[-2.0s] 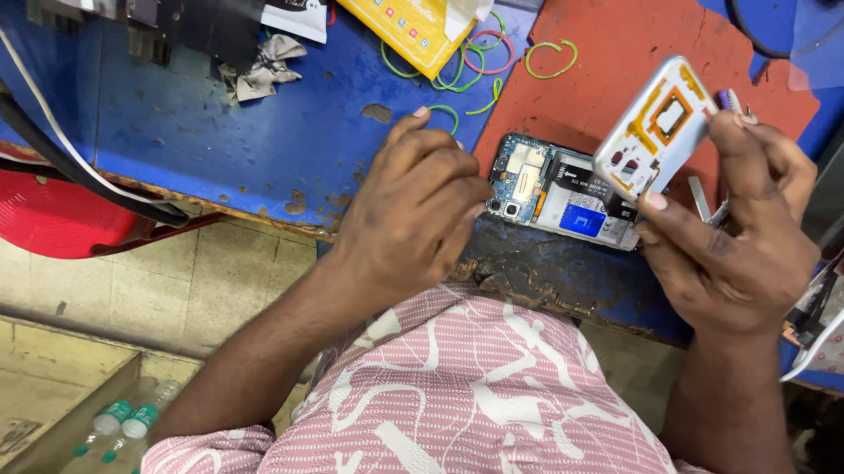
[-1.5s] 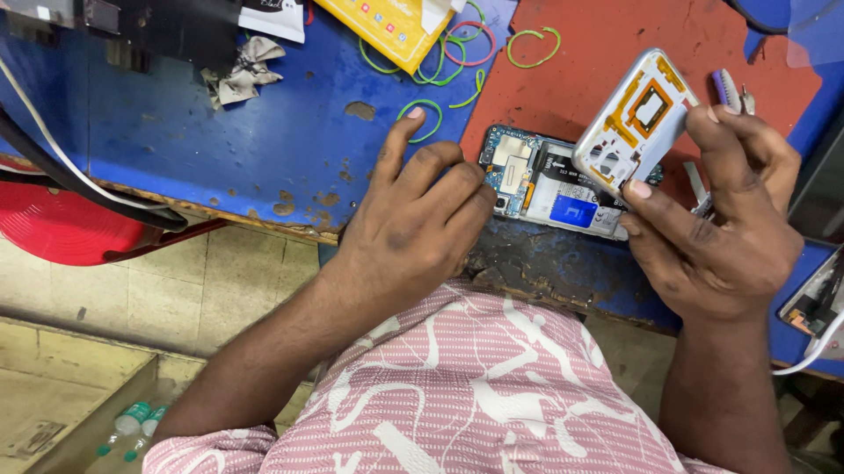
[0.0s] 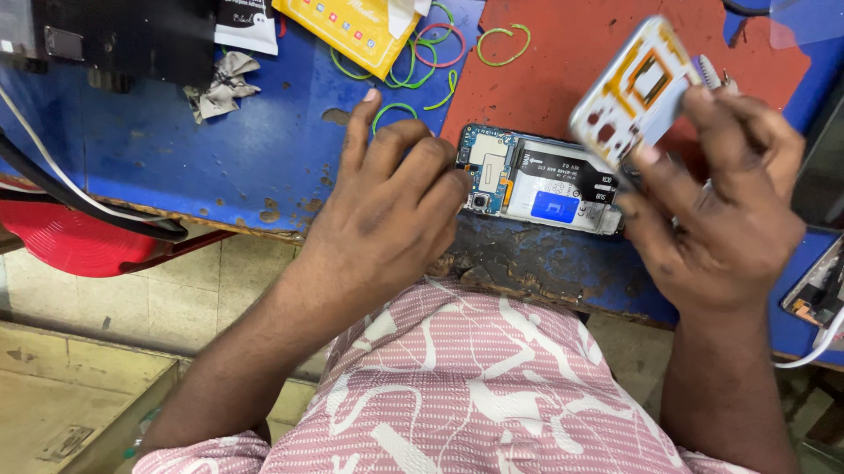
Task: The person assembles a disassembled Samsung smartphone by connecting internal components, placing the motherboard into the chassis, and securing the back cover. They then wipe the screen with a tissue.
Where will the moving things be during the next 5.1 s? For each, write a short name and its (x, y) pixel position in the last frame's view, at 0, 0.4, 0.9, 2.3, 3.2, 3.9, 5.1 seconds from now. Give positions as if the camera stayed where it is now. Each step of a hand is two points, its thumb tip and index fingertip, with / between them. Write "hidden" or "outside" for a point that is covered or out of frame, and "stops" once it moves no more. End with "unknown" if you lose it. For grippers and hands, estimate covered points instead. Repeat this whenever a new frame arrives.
white phone midframe with orange tape: (666, 116) (690, 91) (703, 99) stops
opened Samsung smartphone: (543, 180) (543, 180) (547, 163) (547, 183) stops
metal tweezers: hidden hidden hidden hidden hidden (595, 248) (563, 107)
left hand: (450, 211)/(458, 184) (423, 176)/(425, 164) (411, 175)/(411, 164) (433, 201)/(444, 189) (422, 202)/(443, 183) (418, 198)/(440, 179) (446, 245)/(450, 222)
right hand: (614, 196)/(642, 153) (638, 162)/(675, 129) (472, 212)/(471, 192) (722, 226)/(757, 207) (737, 279)/(791, 289) (538, 234)/(589, 219) (538, 166)/(531, 139)

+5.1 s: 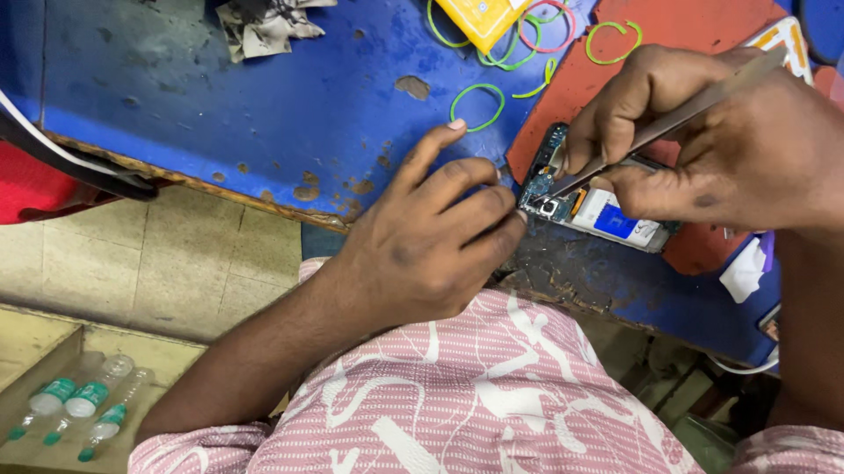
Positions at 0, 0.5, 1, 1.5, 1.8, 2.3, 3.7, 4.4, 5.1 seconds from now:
metal tweezers: (663, 126) (639, 125) (634, 128) (708, 138) (695, 149) (689, 159) (689, 159) (653, 279) (649, 271)
left hand: (502, 248)/(510, 225) (507, 250)/(514, 223) (504, 247)/(515, 219) (503, 248)/(515, 220) (504, 246)/(516, 220) (500, 247)/(516, 217) (500, 249)/(515, 220) (475, 248)/(502, 221) (477, 245)/(502, 219)
right hand: (615, 180)/(621, 153) (604, 177)/(603, 151) (603, 173)/(603, 150) (629, 168)/(666, 133) (613, 180)/(659, 152) (609, 188)/(656, 157) (607, 193)/(654, 161) (591, 256)/(631, 248) (591, 246)/(629, 240)

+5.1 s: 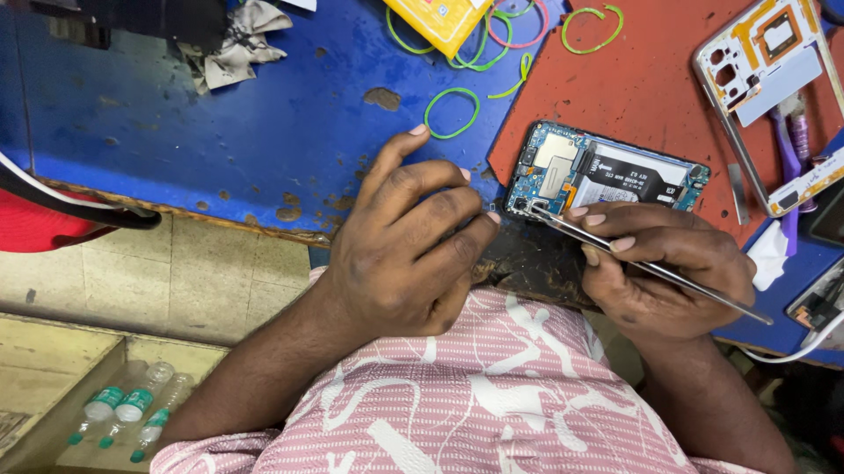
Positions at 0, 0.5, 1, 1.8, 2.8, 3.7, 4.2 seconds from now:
metal tweezers: (650, 266) (648, 263) (649, 265) (651, 263) (656, 266) (690, 272) (663, 91)
left hand: (466, 250)/(488, 223) (467, 248)/(490, 222) (464, 252)/(490, 222) (464, 251)/(489, 220) (470, 253)/(493, 217) (474, 251)/(503, 212) (465, 247)/(499, 209)
right hand: (587, 242)/(628, 234) (587, 239)/(628, 233) (584, 241)/(626, 231) (588, 241)/(625, 232) (591, 240)/(633, 235) (637, 246)/(669, 235) (709, 128)/(729, 98)

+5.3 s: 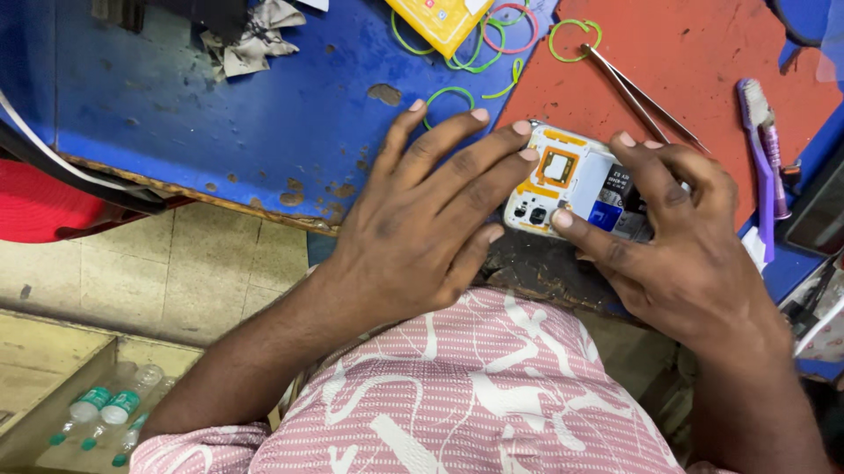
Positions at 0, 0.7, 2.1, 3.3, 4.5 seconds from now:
white phone midframe with orange tape: (596, 188) (591, 182) (631, 166) (644, 162) (700, 200)
opened Samsung smartphone: (600, 195) (595, 191) (622, 160) (633, 155) (678, 180)
left hand: (492, 230)/(528, 155) (500, 220)/(542, 139) (567, 144)/(609, 120) (568, 131)/(617, 107) (599, 186)/(602, 180)
right hand: (586, 245)/(554, 222) (576, 236)/(542, 217) (620, 174)/(659, 156) (659, 175)/(693, 165) (716, 213)/(803, 167)

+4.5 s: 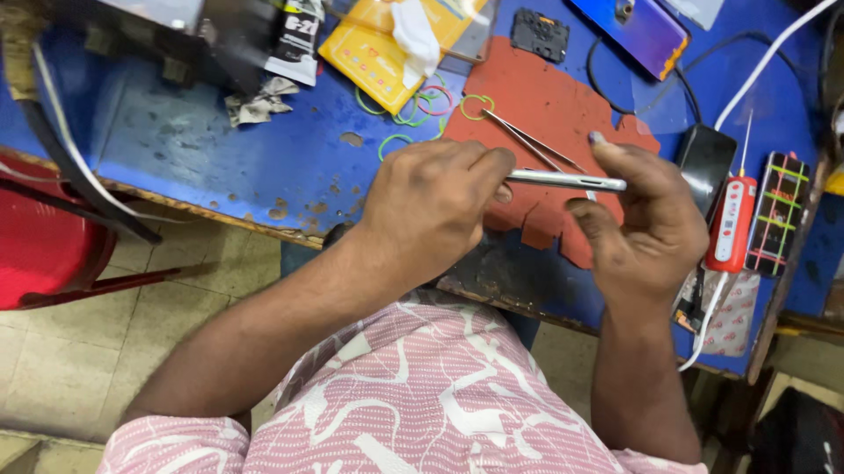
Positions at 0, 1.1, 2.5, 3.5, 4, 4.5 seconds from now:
white phone midframe with orange tape: (541, 176) (503, 198) (532, 202) (507, 219) (507, 220) (495, 221)
opened Samsung smartphone: (541, 180) (503, 201) (535, 206) (507, 225) (508, 226) (495, 227)
left hand: (494, 188)/(493, 182) (457, 199)/(487, 174) (516, 208)/(528, 141) (483, 247)/(495, 149) (486, 248)/(497, 151) (484, 240)/(492, 149)
right hand: (569, 200)/(606, 165) (515, 211)/(531, 192) (553, 214)/(572, 207) (504, 239)/(496, 219) stops

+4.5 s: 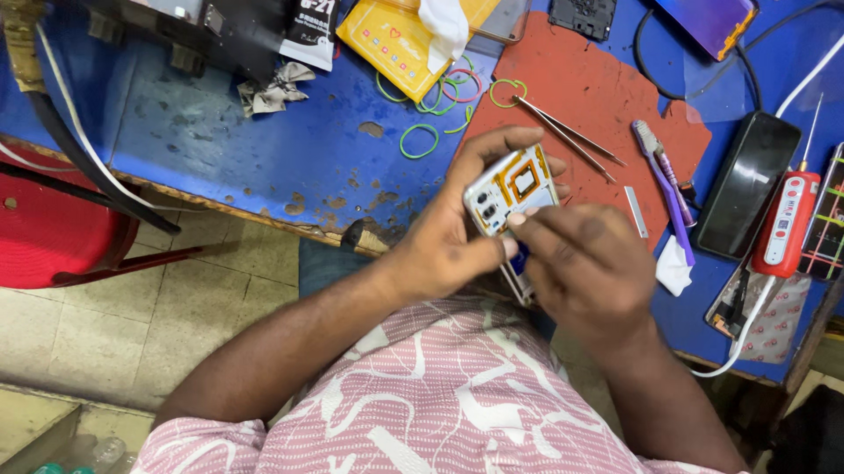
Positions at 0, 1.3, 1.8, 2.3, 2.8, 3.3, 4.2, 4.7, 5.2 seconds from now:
white phone midframe with orange tape: (525, 221) (504, 243) (504, 248) (541, 210) hidden hidden hidden hidden hidden
opened Samsung smartphone: (525, 228) (504, 248) (505, 252) (537, 215) (511, 205) (555, 153) (580, 109) (579, 109) (573, 117)
left hand: (513, 241)/(526, 143) (458, 129)/(525, 143) (500, 206)/(526, 140) (527, 236)/(528, 134) (526, 179)/(520, 93) (579, 113)/(585, 7) (609, 67)/outside (614, 66)/outside unknown
right hand: (537, 237)/(528, 217) (592, 249)/(579, 214) (579, 263)/(574, 231) (535, 268)/(552, 210) (545, 232)/(566, 183) (594, 171)/(614, 127) (606, 140)/(628, 104) stops

